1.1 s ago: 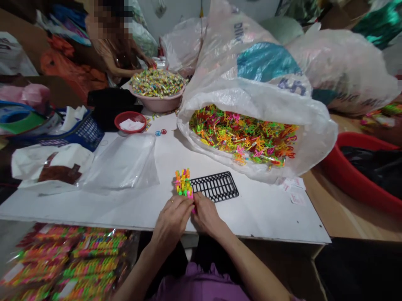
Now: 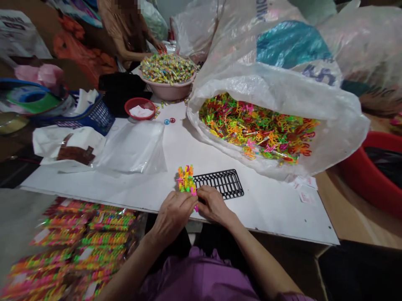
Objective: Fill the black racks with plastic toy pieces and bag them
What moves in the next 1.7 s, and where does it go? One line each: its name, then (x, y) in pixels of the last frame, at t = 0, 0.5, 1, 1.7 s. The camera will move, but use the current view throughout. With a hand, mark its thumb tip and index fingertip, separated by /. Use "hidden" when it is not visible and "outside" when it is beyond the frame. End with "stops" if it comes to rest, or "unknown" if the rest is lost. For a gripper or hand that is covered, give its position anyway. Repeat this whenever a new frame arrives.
pink toy bicycle: (195, 199) (193, 190) (193, 188) (185, 198)
left hand: (195, 200)/(198, 198) (190, 175)/(192, 168) (194, 172)/(198, 171) (161, 173)/(162, 168)
right hand: (194, 201)/(194, 198) (228, 152)/(223, 149) (238, 138)/(233, 137) (235, 137)/(234, 137)

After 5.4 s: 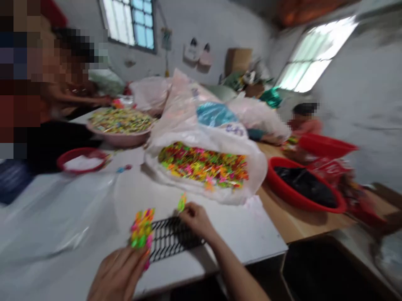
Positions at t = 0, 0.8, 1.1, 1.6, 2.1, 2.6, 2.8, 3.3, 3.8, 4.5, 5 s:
black plastic rack: (170, 237) (172, 238) (172, 238) (170, 235) (170, 235) (173, 237) (173, 239) (168, 240) (170, 240) (162, 220) (162, 220)
orange and green toy bicycle: (182, 205) (163, 217) (164, 215) (155, 224) (154, 225) (153, 227) hidden hidden hidden hidden hidden
green toy bicycle: hidden hidden hidden hidden hidden hidden hidden (175, 197) (173, 203) (162, 221) (154, 232)
left hand: (141, 270)/(148, 257) (159, 230)/(152, 210) (148, 226)/(137, 208) (151, 226)/(158, 217) (153, 229)/(157, 219) (154, 230)/(160, 224) (151, 237)/(159, 228) (144, 241)/(152, 230) (149, 233)/(152, 230) (175, 217)/(166, 221) (144, 248)/(144, 235)
right hand: (180, 217)/(179, 217) (167, 232)/(167, 229) (166, 230)/(167, 227) (154, 230)/(150, 226) (157, 235)/(152, 229) (156, 236)/(153, 233) (171, 196)/(168, 193) (182, 203)/(176, 204) (179, 206)/(181, 206) (166, 237)/(166, 232) (155, 242)/(151, 241)

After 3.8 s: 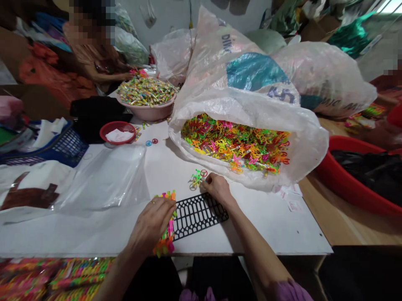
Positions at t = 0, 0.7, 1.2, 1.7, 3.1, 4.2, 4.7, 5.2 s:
black plastic rack: (193, 216) (185, 198) (186, 197) (188, 201) (191, 213) (191, 216) (195, 210) (196, 214)
green toy bicycle: (198, 179) (186, 198) (180, 204) (177, 213) hidden hidden hidden hidden
pink toy bicycle with yellow wheels: hidden hidden hidden hidden (194, 179) (188, 200) (180, 196) hidden
left hand: (174, 207)/(177, 203) (199, 198)/(190, 199) (169, 219)/(169, 208) (174, 220)/(178, 216) (172, 230)/(175, 222) (174, 204)/(176, 195) (181, 201)/(184, 199) (178, 207)/(183, 204)
right hand: (203, 182)/(205, 182) (190, 212)/(190, 207) (181, 212)/(177, 210) (180, 221)/(177, 219) (200, 184)/(204, 185) (184, 202)/(184, 202) (183, 204)/(180, 200) (211, 158)/(208, 157)

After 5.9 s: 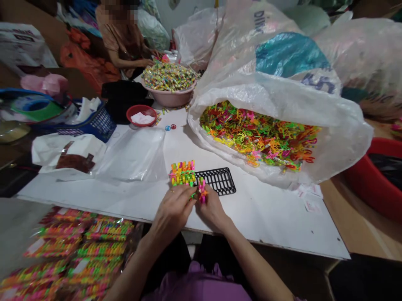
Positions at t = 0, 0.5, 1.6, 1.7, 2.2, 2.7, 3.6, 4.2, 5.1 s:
black plastic rack: (205, 183) (206, 188) (204, 196) (207, 192) stops
pink toy bicycle with dark wheels: (202, 191) (195, 198) hidden hidden hidden hidden hidden hidden hidden
pink toy bicycle with green wheels: (256, 155) (256, 155) (256, 155) (256, 155) (257, 154) (267, 161) (261, 197) (208, 179) (197, 172)
left hand: (191, 197)/(194, 188) (197, 205)/(201, 200) (181, 206)/(180, 203) (183, 208)/(181, 201) (184, 210)/(192, 205) unknown
right hand: (199, 196)/(197, 195) (198, 205)/(196, 203) (197, 205)/(195, 204) (196, 206)/(194, 206) (262, 154)/(259, 151) (271, 165)/(269, 159) (264, 210)/(265, 209) (204, 183)/(203, 183) (199, 184)/(199, 181)

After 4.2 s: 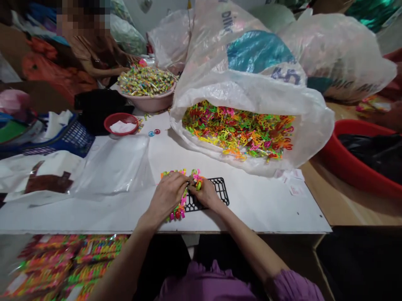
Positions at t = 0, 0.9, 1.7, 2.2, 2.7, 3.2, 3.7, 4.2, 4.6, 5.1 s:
black plastic rack: (197, 196) (198, 194) (195, 193) (194, 193) (193, 192) (188, 193) (185, 188) stops
pink toy bicycle with green wheels: (197, 179) (185, 173) hidden hidden hidden hidden hidden hidden hidden hidden
yellow and orange toy bicycle: hidden hidden (205, 163) (202, 165) (203, 165) (190, 194) (181, 193) hidden hidden hidden
left hand: (188, 182)/(191, 180) (190, 179)/(189, 184) (188, 183)/(188, 179) (184, 183)/(188, 179) (185, 179)/(185, 182) (176, 189)/(179, 182) (183, 205)/(187, 198) (182, 204)/(185, 199) (182, 204)/(185, 199) (179, 204)/(186, 199)
right hand: (191, 184)/(191, 183) (187, 185)/(187, 182) (214, 165)/(212, 163) (207, 164)/(205, 164) (208, 169)/(206, 167) (189, 202)/(187, 198) (184, 204)/(181, 202) (202, 201)/(199, 195) (204, 205)/(197, 196) (206, 210)/(198, 197)

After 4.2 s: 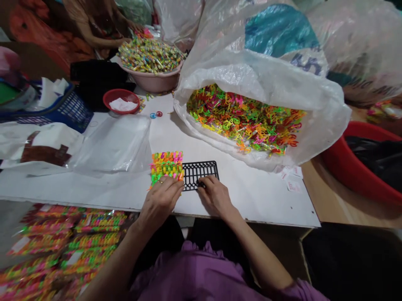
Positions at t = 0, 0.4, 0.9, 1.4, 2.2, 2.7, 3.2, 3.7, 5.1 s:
lime green toy bicycle: hidden hidden hidden hidden hidden hidden (227, 142) (218, 157) (199, 156)
left hand: (182, 189)/(185, 184) (182, 189)/(186, 184) (179, 188)/(187, 184) (179, 189)/(186, 185) (179, 163)/(177, 167) (174, 163)/(177, 164) (178, 165)/(180, 162) (181, 165)/(184, 166) (171, 162)/(172, 156)
right hand: (202, 188)/(199, 182) (203, 192)/(196, 183) (204, 197)/(197, 184) (235, 131)/(237, 132) (229, 133)/(231, 131) (227, 134)/(228, 131) (230, 146)/(231, 139) (228, 165)/(227, 167) (191, 164)/(191, 164)

